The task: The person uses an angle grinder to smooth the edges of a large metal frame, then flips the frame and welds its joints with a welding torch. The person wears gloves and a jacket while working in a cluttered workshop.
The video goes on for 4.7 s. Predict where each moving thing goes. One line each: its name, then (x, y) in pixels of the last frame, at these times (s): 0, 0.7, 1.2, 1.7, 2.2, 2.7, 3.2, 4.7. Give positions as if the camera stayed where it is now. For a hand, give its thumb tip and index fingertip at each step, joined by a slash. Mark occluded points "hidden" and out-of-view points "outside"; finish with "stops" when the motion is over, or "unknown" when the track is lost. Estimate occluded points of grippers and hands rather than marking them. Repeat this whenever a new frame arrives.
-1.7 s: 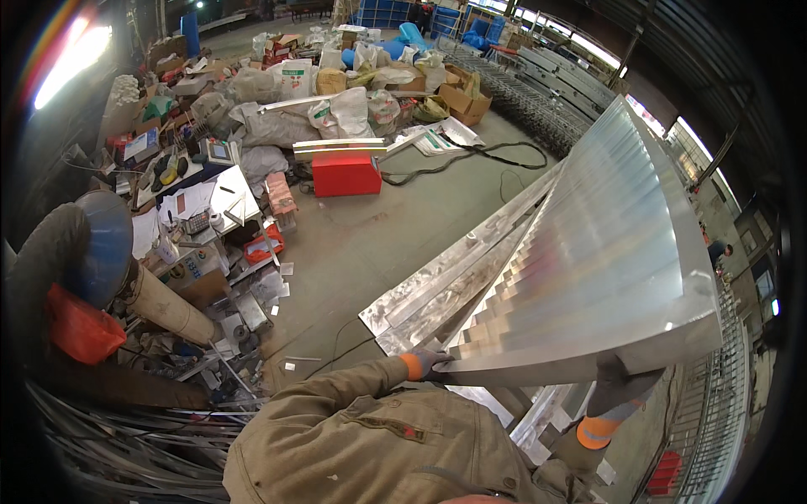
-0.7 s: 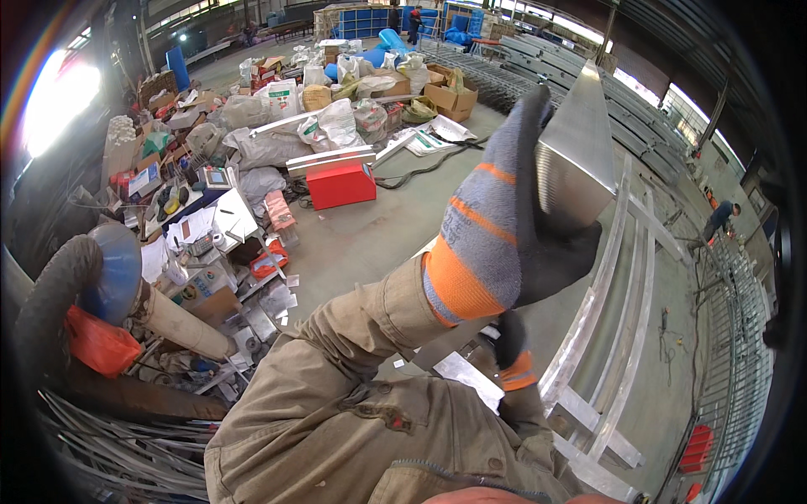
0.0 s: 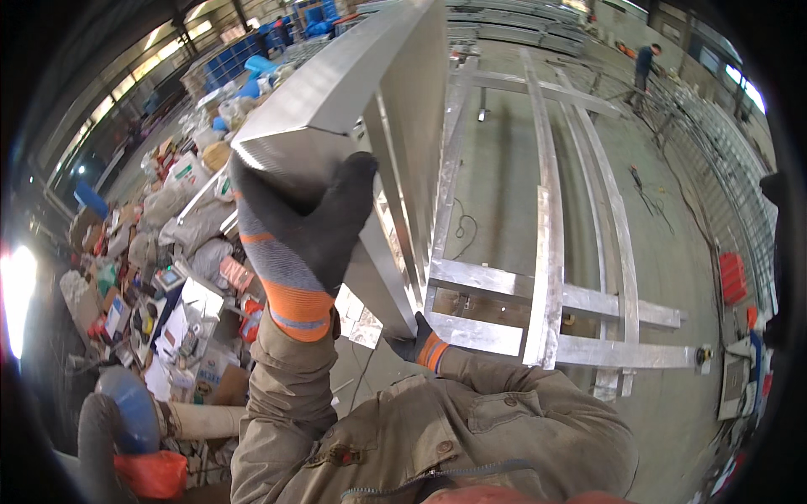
louvered aluminum frame: (397, 139) (392, 105) (454, 98) (456, 88) (490, 92) (502, 100) (489, 146) (480, 69)
left hand: (368, 159)/(295, 127) (362, 230)/(277, 167) (409, 210)/(313, 129) (438, 205)/(337, 122) (528, 233)/(430, 129) (581, 261)/(500, 143) (533, 264)/(463, 189) (446, 172)/(363, 79)
right hand: (419, 311)/(394, 325) (407, 314)/(398, 312) (435, 315)/(426, 315) (447, 313)/(437, 315) (451, 310)/(439, 312) (458, 319)/(444, 321) (447, 325)/(437, 324) (465, 319)/(450, 320)

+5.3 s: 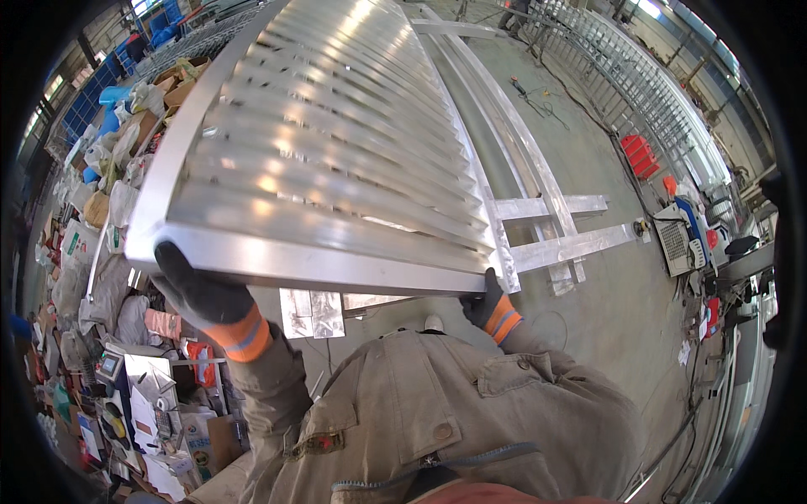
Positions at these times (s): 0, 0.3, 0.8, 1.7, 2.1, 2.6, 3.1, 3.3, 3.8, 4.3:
louvered aluminum frame: (347, 132) (369, 153) (392, 156) (383, 165) (379, 192) (376, 201) (378, 200) (380, 202) (372, 200) (374, 160)
left hand: (168, 251)/(157, 229) (245, 309)/(254, 291) (294, 319)/(308, 308) (306, 330)/(313, 338) (310, 325)/(280, 321) (311, 337)/(288, 316) (297, 332)/(289, 329) (288, 330)/(289, 331) (292, 329)/(293, 330) (283, 395)/(293, 400)
right hand: (490, 267)/(470, 278) (507, 272)/(493, 281) (508, 279)/(497, 291) (510, 286)/(495, 295) (488, 289)/(464, 298) (475, 287)/(456, 292) (474, 289)/(455, 302) (470, 292)/(449, 311) (434, 312)/(440, 328) (300, 341)/(283, 313)

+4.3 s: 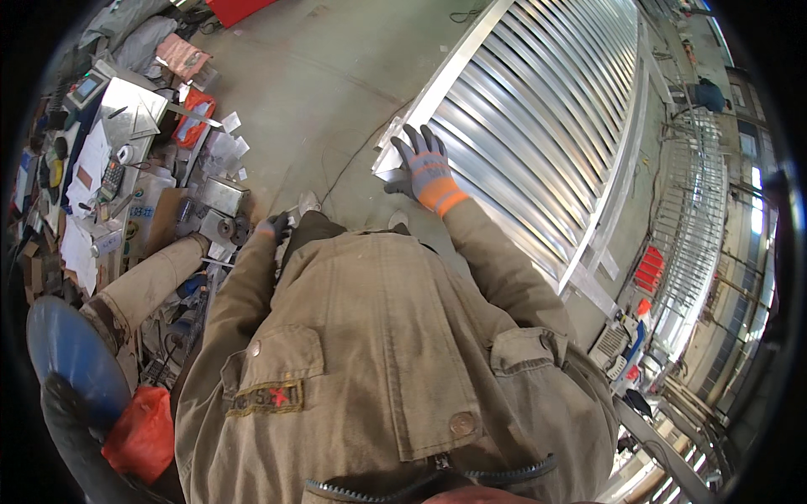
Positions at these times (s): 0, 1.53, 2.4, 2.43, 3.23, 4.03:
left hand: (285, 210)/(289, 221) (197, 127)/(199, 137) (263, 5)/(261, 6) (270, 3)/(267, 5) outside outside
right hand: (392, 188)/(397, 145) (371, 71)/(405, 70) (382, 151)/(400, 192) (384, 150)/(399, 193) (353, 87)/(348, 104) outside

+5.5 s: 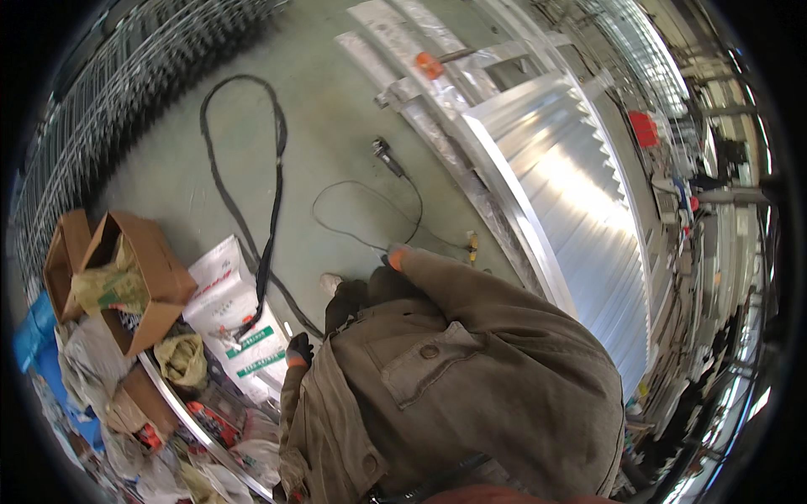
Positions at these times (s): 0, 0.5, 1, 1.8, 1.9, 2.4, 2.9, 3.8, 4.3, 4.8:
welding torch with black cable: (243, 329) (243, 329) (243, 329) (243, 333) (249, 334) (253, 348) (168, 243) (649, 232) (716, 257) (710, 108)
left hand: (303, 331)/(304, 330) (306, 345)/(316, 353) (307, 335)/(317, 338) (308, 354)/(309, 355) (307, 353)/(308, 354) (305, 338)/(307, 341) (278, 272)/(263, 253) (502, 275)/(508, 250) (490, 214)/(490, 202) (554, 150)/(542, 146)
right hand: (381, 263)/(389, 259) (288, 259)/(293, 251) (247, 281)/(251, 275) (264, 325)/(254, 312) (268, 326)/(265, 318) (275, 330)/(275, 321) (193, 286)/(192, 262) (639, 236)/(634, 223) (714, 266)/(717, 240) (716, 128)/(703, 118)

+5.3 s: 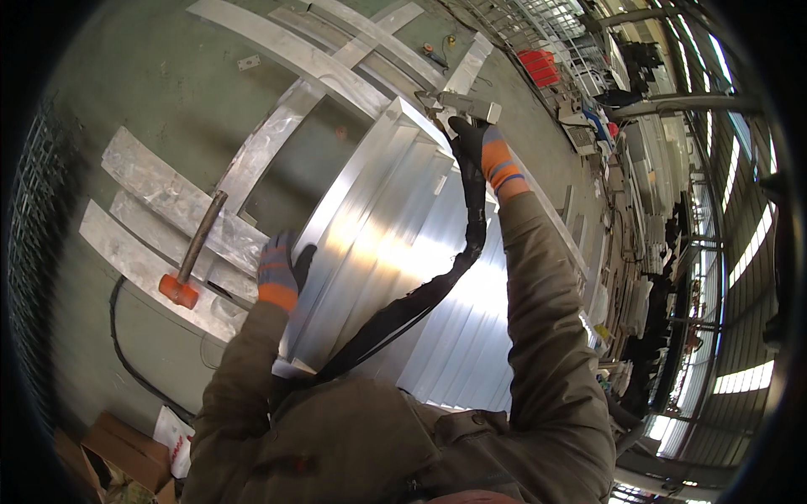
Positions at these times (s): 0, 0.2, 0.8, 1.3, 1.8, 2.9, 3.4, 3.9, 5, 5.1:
welding torch with black cable: (467, 116) (449, 119) (441, 122) (440, 121) (439, 121) (440, 123) (438, 123) (447, 125) (462, 147) (463, 146)
left hand: (312, 246)/(296, 231) (321, 227)/(299, 226) (318, 228)/(298, 233) (318, 227)/(299, 232) (317, 228)/(298, 232) (318, 227)/(298, 231) (318, 227)/(298, 232) (317, 229)/(295, 226) (406, 101)/(433, 101) (402, 102)/(429, 104)
right hand: (452, 120)/(456, 128) (437, 124)/(440, 132) (429, 128)/(432, 131) (427, 126)/(430, 131) (427, 125)/(429, 132) (426, 128)/(430, 132) (426, 129)/(430, 132) (438, 132)/(440, 130) (481, 158)/(458, 166) (483, 156)/(461, 163)

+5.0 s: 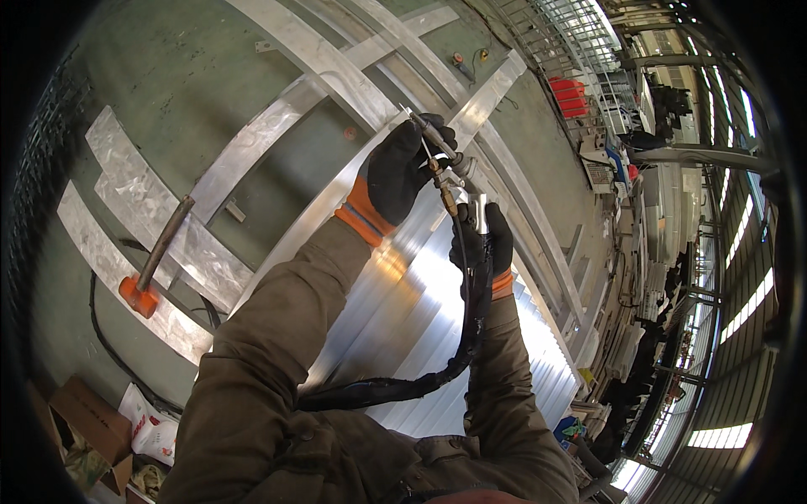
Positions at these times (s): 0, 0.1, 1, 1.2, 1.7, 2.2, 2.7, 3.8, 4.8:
welding torch with black cable: (468, 189) (470, 187) (453, 161) (449, 159) (448, 157) (448, 157) (447, 156) (449, 157) (452, 162)
left hand: (403, 121)/(439, 125) (400, 121)/(435, 127) (419, 174)/(419, 178) (418, 173)/(419, 176) (419, 172)/(422, 178) (418, 170)/(421, 178) (417, 169)/(421, 178) (419, 170)/(425, 180) (421, 179)/(422, 191)
right hand: (489, 204)/(459, 210) (492, 202)/(463, 206) (436, 172)/(431, 174) (432, 169)/(429, 171) (428, 168)/(426, 168) (427, 169)/(426, 166) (425, 165)/(427, 162) (431, 164)/(428, 166) (432, 170)/(429, 175)

